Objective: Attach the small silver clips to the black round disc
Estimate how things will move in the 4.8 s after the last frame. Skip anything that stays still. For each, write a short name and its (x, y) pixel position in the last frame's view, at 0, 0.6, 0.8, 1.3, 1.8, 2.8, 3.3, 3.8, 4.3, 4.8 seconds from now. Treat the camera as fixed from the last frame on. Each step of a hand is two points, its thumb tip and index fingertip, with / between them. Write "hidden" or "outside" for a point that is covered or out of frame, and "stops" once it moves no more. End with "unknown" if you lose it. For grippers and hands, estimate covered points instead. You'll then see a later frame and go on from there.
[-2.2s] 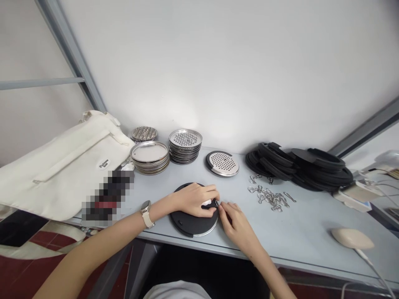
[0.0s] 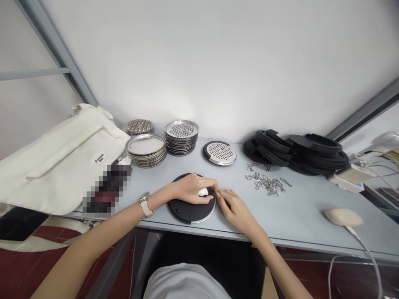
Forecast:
left hand: (209, 198)/(217, 193) (210, 196)/(214, 191) (210, 195)/(214, 188) (209, 194)/(211, 188) stops

